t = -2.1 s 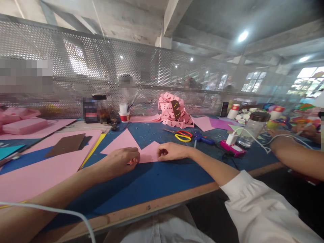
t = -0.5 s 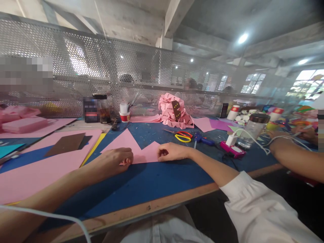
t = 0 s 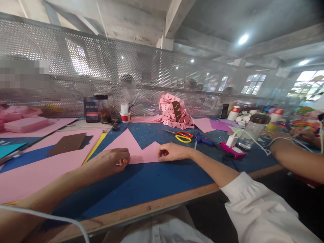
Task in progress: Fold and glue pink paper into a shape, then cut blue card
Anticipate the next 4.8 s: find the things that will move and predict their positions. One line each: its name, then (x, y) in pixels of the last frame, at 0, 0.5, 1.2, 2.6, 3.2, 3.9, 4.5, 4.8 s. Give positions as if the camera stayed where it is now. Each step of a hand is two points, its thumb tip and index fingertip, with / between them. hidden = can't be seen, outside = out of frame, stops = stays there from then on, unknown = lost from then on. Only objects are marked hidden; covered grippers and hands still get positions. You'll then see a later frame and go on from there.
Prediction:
left hand: (122, 162)/(125, 165) (118, 159)/(120, 162) (140, 160)/(140, 163) (142, 158)/(140, 161) (142, 158)/(141, 162) (143, 158)/(140, 160) (143, 157)/(133, 160) (138, 157)/(130, 159)

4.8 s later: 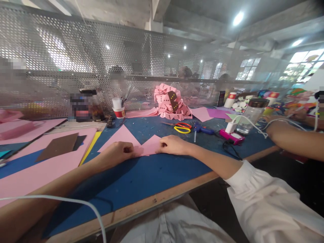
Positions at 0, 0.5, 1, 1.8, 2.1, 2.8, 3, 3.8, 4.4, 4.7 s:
left hand: (137, 153)/(130, 156) (133, 154)/(124, 158) (131, 155)/(122, 158) (131, 154)/(120, 156) (130, 153)/(120, 157) (129, 155)/(133, 156) (130, 155)/(138, 157) (135, 156)/(148, 155) stops

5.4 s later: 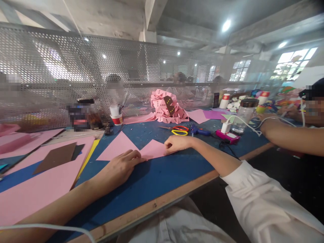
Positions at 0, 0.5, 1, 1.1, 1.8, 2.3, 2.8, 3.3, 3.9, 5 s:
left hand: (133, 162)/(146, 162) (133, 162)/(145, 162) (133, 162)/(146, 161) (133, 162)/(146, 161) (133, 162)/(146, 162) (133, 162)/(146, 162) (134, 162)/(146, 162) (134, 162)/(146, 162) (133, 162)/(147, 161) (141, 163)/(148, 161)
right hand: (165, 155)/(171, 152) (167, 155)/(172, 152) (168, 156)/(174, 152) (169, 155)/(174, 152) (171, 155)/(177, 151) (172, 155)/(178, 151) (175, 155)/(181, 150) (177, 155)/(184, 149) (180, 154)/(185, 149) (153, 158)/(152, 157)

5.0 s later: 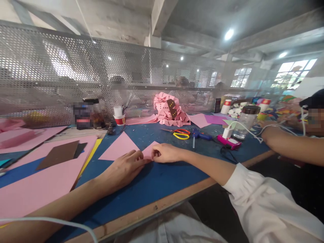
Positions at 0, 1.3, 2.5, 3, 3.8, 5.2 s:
right hand: (155, 160)/(153, 158) (168, 158)/(167, 157) (178, 155)/(177, 155) (183, 154)/(182, 153) (170, 157)/(168, 156) (157, 159)/(157, 157)

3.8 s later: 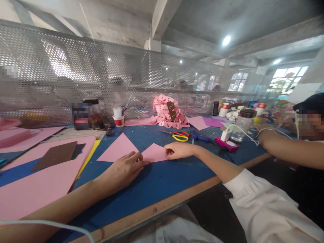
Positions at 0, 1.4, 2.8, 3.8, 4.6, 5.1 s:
left hand: (141, 166)/(151, 162) (142, 166)/(150, 163) (136, 165)/(146, 166) (134, 164)/(144, 164) (132, 168)/(144, 165) (135, 166)/(144, 166)
right hand: (169, 159)/(168, 158) (157, 161)/(156, 159) (157, 158)/(157, 158) stops

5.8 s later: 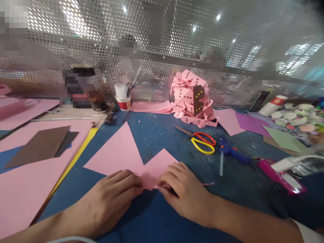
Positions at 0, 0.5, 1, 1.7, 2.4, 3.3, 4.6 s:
left hand: (132, 192)/(146, 194) (130, 195)/(143, 193) (131, 191)/(143, 195) (132, 192)/(141, 195) (129, 191)/(142, 196) (128, 195)/(139, 193) (114, 193)/(125, 193)

